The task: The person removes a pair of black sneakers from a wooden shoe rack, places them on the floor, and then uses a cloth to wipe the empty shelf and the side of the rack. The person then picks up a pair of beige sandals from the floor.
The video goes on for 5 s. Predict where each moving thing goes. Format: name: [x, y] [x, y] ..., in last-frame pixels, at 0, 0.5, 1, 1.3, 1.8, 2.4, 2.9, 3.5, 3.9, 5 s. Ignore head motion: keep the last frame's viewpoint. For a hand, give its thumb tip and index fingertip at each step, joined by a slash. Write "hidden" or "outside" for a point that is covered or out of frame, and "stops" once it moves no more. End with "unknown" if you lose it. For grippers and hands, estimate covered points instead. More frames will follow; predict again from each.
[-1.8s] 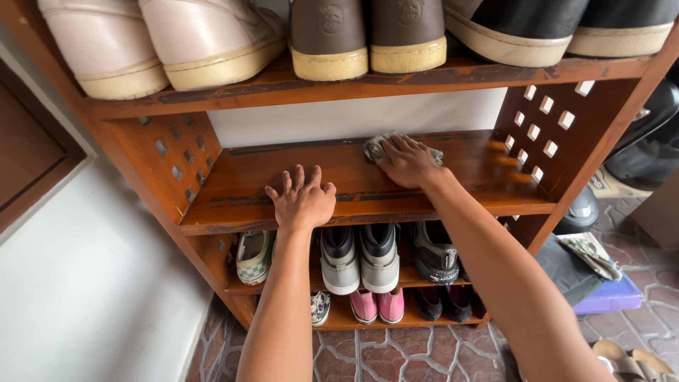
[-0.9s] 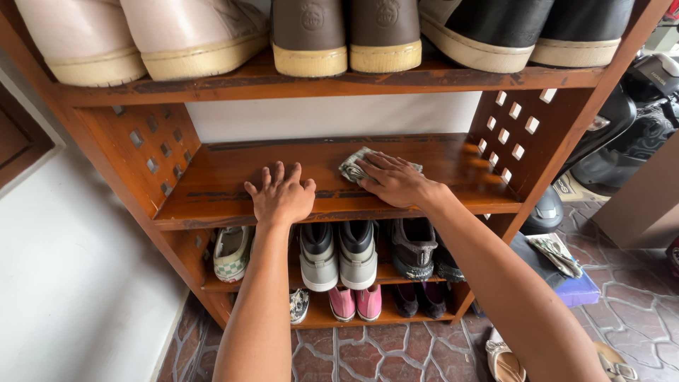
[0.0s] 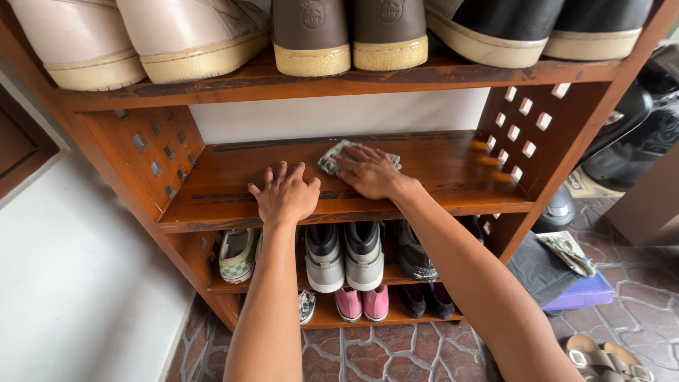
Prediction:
gray-green patterned cloth: [355, 160] [377, 168] [360, 149] [344, 165] [357, 189] [356, 187] [319, 191] [320, 175] [322, 194] [339, 184]
left hand: [312, 182]/[300, 164] [308, 177]/[296, 159] [294, 180]/[294, 163] [290, 184]/[294, 165] [283, 182]/[286, 167] [407, 187]/[375, 161] [351, 184]/[321, 164] [355, 170]/[327, 149] [354, 193]/[330, 169] [369, 184]/[349, 161]
right hand: [340, 173]/[335, 154] [363, 181]/[358, 160] [338, 158]/[337, 140] [329, 176]/[324, 157] [347, 206]/[335, 181] [395, 169]/[397, 155] [384, 178]/[390, 155] [386, 176]/[391, 155] [386, 177]/[392, 155] [394, 166]/[396, 148]

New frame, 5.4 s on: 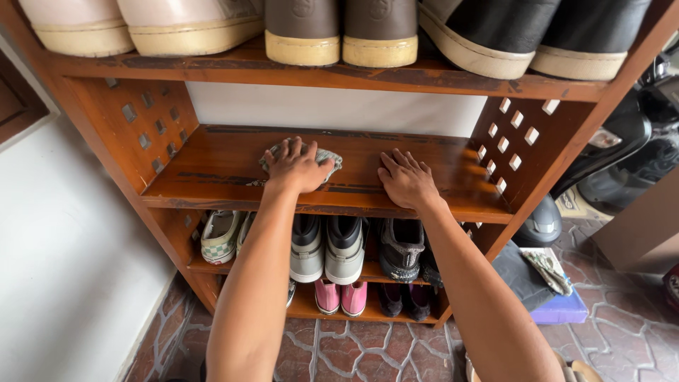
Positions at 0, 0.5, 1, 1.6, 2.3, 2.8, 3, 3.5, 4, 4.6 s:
gray-green patterned cloth: [301, 160] [325, 155] [307, 169] [302, 138] [344, 152] [324, 167] [316, 154] [333, 142] [320, 176] [311, 149]
left hand: [332, 159]/[314, 140] [355, 158]/[339, 139] [336, 169]/[321, 148] [329, 134]/[309, 118] [371, 157]/[356, 138] [351, 168]/[330, 144] [343, 154]/[323, 133] [360, 142]/[342, 123] [345, 176]/[326, 152] [339, 149]/[318, 128]

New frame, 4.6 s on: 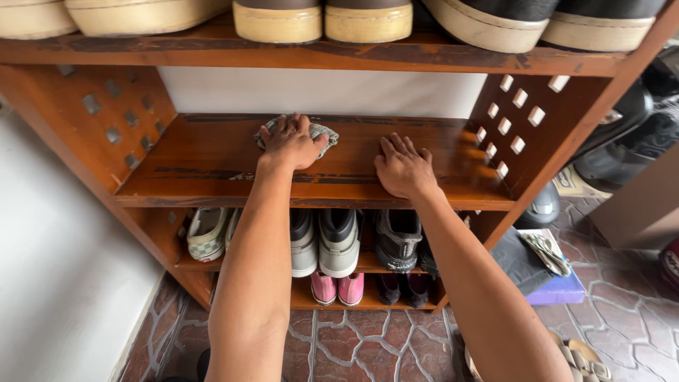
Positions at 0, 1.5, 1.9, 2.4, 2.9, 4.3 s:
gray-green patterned cloth: [297, 136] [281, 146] [291, 161] [254, 169] [279, 148] [278, 149]
left hand: [326, 135]/[303, 113] [311, 143]/[287, 123] [323, 161]/[299, 137] [286, 167]/[257, 143] [310, 147]/[285, 128] [212, 173]/[199, 151]
right hand: [382, 155]/[388, 135] [366, 162]/[383, 140] [365, 161]/[384, 139] [373, 160]/[385, 151] [370, 160]/[386, 153] [266, 164]/[285, 136]

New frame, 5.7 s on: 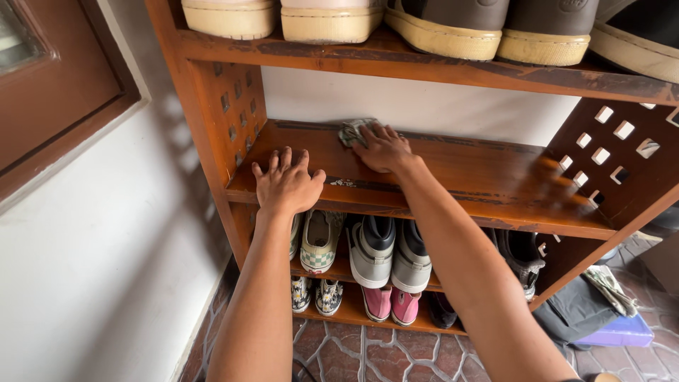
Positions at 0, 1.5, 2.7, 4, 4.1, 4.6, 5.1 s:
gray-green patterned cloth: [365, 134] [354, 136] [348, 135] [344, 135] [338, 135] [333, 153] [355, 144]
right hand: [353, 142]/[362, 124] [348, 146]/[351, 127] [339, 145]/[344, 124] [337, 148]/[343, 127] [332, 146]/[335, 125] [335, 167]/[331, 144] [352, 156]/[353, 134]

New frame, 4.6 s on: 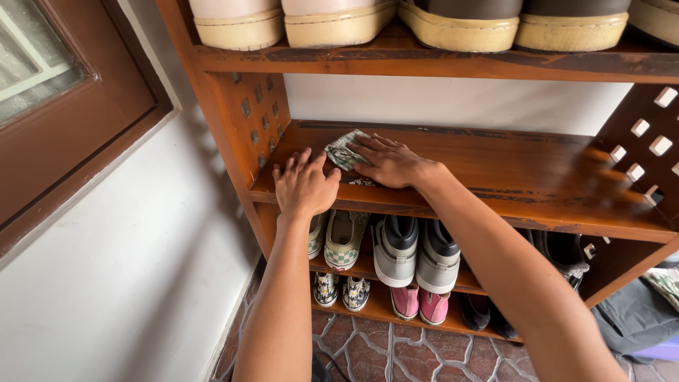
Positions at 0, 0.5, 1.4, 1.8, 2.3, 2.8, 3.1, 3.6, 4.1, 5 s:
gray-green patterned cloth: [353, 152] [376, 141] [359, 160] [359, 160] [359, 158] [316, 168] [318, 157] [332, 177] [308, 151] [307, 164]
left hand: [334, 171]/[320, 154] [332, 171]/[321, 154] [328, 164]/[309, 142] [348, 143]/[323, 130] [409, 161]/[383, 137] [355, 167]/[325, 144] [359, 152]/[330, 131] [372, 182]/[346, 156] [346, 152]/[319, 131] [336, 163]/[312, 145]
right hand: [354, 167]/[351, 143] [372, 155]/[374, 132] [379, 154]/[375, 132] [416, 164]/[410, 144] [420, 163]/[418, 145] [405, 169]/[415, 145] [409, 168]/[419, 143] [403, 171]/[413, 146] [404, 167]/[415, 142] [396, 161]/[401, 140]

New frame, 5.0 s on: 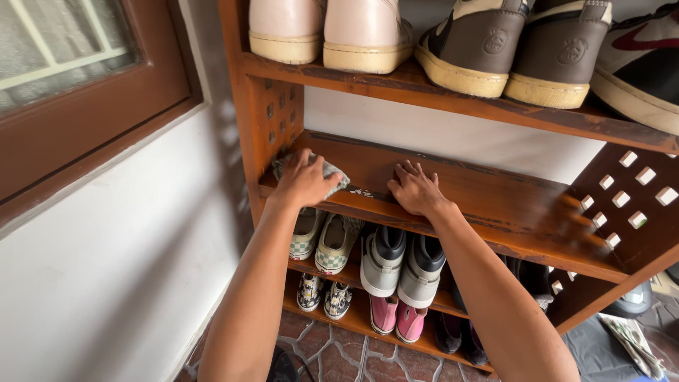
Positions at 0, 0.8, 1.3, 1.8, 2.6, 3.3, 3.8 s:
gray-green patterned cloth: [311, 173] [326, 140] [346, 172] [319, 168] [349, 143] [324, 175] [316, 151]
left hand: [339, 174]/[319, 156] [359, 143]/[342, 126] [373, 180]/[359, 155] [348, 176]/[330, 151] [378, 151]/[365, 134] [350, 189]/[340, 162] [345, 159]/[329, 136]

